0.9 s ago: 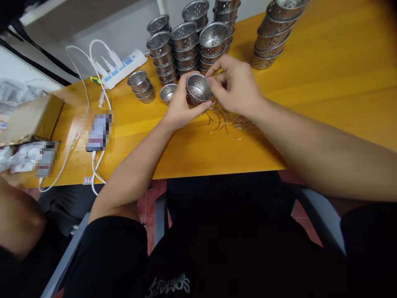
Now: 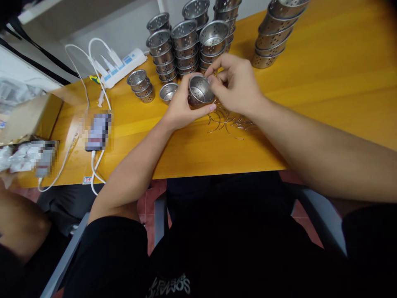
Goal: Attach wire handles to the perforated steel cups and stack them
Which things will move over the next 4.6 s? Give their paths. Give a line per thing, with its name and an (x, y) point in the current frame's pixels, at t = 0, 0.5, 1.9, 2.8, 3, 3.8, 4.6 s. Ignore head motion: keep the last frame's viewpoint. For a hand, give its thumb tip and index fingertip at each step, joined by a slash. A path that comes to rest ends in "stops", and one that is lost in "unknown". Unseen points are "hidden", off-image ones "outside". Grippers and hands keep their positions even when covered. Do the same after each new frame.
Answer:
perforated steel cup: (201, 91) (194, 89) (191, 88) (192, 89) (191, 89) (227, 73) (234, 67)
left hand: (209, 112)/(202, 75) (200, 105)/(199, 79) (199, 103)/(193, 73) (199, 106)/(194, 73) (198, 108)/(193, 73) (197, 99)/(193, 75) (197, 102)/(193, 79)
right hand: (193, 82)/(205, 82) (198, 99)/(204, 91) (198, 103)/(194, 96) (199, 104)/(190, 95) (200, 99)/(197, 94) (225, 83)/(239, 75) (231, 78)/(244, 72)

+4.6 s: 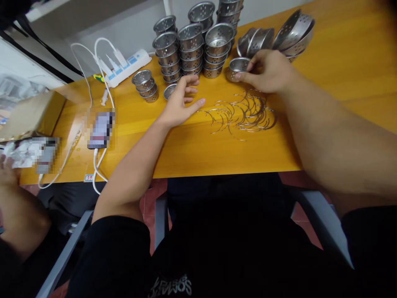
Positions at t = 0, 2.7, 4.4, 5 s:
perforated steel cup: (238, 70) (254, 57) hidden (275, 55)
left hand: (201, 103)/(197, 80) (187, 84)/(177, 74) (187, 89)/(177, 76) (181, 102)/(169, 78)
right hand: (235, 81)/(248, 75) (242, 55)/(247, 50) unknown

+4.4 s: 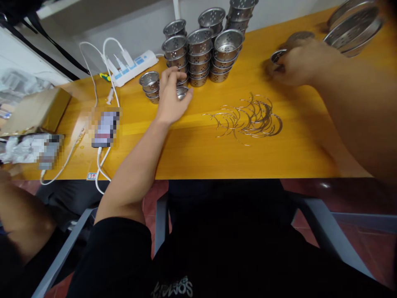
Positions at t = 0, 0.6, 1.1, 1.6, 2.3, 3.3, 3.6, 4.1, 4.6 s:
perforated steel cup: (182, 94) (181, 96) (200, 95) (206, 100) (216, 103) (211, 96) (213, 97) (213, 97) (208, 98)
curved wire handle: hidden hidden (237, 103) (232, 97) (222, 88) (218, 89) (219, 91) (212, 99) (213, 99)
left hand: (194, 91)/(185, 78) (186, 104)/(176, 80) (205, 109)/(197, 74) (208, 121)/(208, 90) (218, 125)/(218, 93) (217, 110)/(211, 85) (218, 114)/(211, 87) (222, 115)/(215, 85) (214, 120)/(212, 89)

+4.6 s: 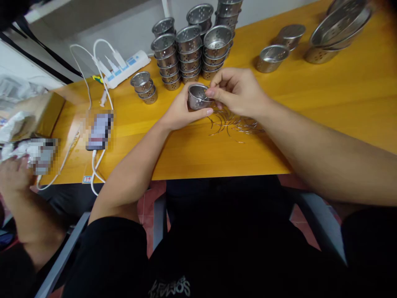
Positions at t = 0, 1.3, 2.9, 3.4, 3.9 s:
perforated steel cup: (198, 97) (192, 92) (278, 43) (277, 47) (277, 49)
curved wire handle: (202, 99) (194, 94) hidden hidden hidden
left hand: (206, 119)/(203, 88) (199, 109)/(194, 78) (195, 103)/(190, 76) (168, 75)/(157, 60) (144, 75)/(138, 77)
right hand: (199, 95)/(211, 95) (199, 98)/(203, 95) (272, 57)/(279, 52) (267, 53)/(287, 28) (226, 98)/(225, 90)

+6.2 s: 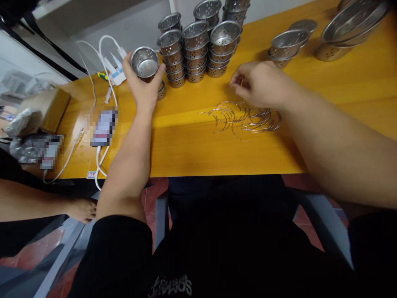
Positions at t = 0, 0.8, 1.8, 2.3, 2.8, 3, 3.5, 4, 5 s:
perforated steel cup: (145, 65) (183, 78) (189, 83) (191, 85) (192, 83) (194, 84) (209, 92) (212, 94) (205, 93)
curved wire handle: hidden (224, 102) (230, 84) (233, 86) (231, 92) (233, 89) (215, 86) (210, 97) (210, 97)
left hand: (152, 74)/(130, 55) (199, 96)/(181, 65) unknown
right hand: (232, 88)/(227, 88) (227, 98)/(220, 99) (223, 83)/(222, 83) (215, 84)/(223, 81) (222, 79)/(227, 76) (220, 77)/(224, 78) (204, 89)/(219, 87) (206, 88)/(222, 85) (214, 102)/(219, 94)

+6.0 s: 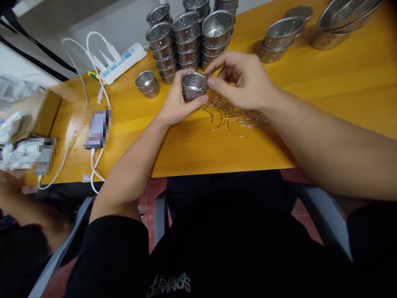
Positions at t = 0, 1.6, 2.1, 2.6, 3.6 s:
perforated steel cup: (194, 86) (290, 14) stops
perforated steel cup: (146, 82) (146, 82) (146, 79) (145, 80) (193, 87)
left hand: (202, 104)/(195, 72) (188, 88)/(181, 58) (159, 76)/(138, 66) (154, 72)/(151, 83) (201, 101)/(193, 70)
right hand: (199, 85)/(202, 79) (262, 36)/(271, 36) (276, 18)/outside (222, 105)/(221, 97) (229, 92)/(239, 83)

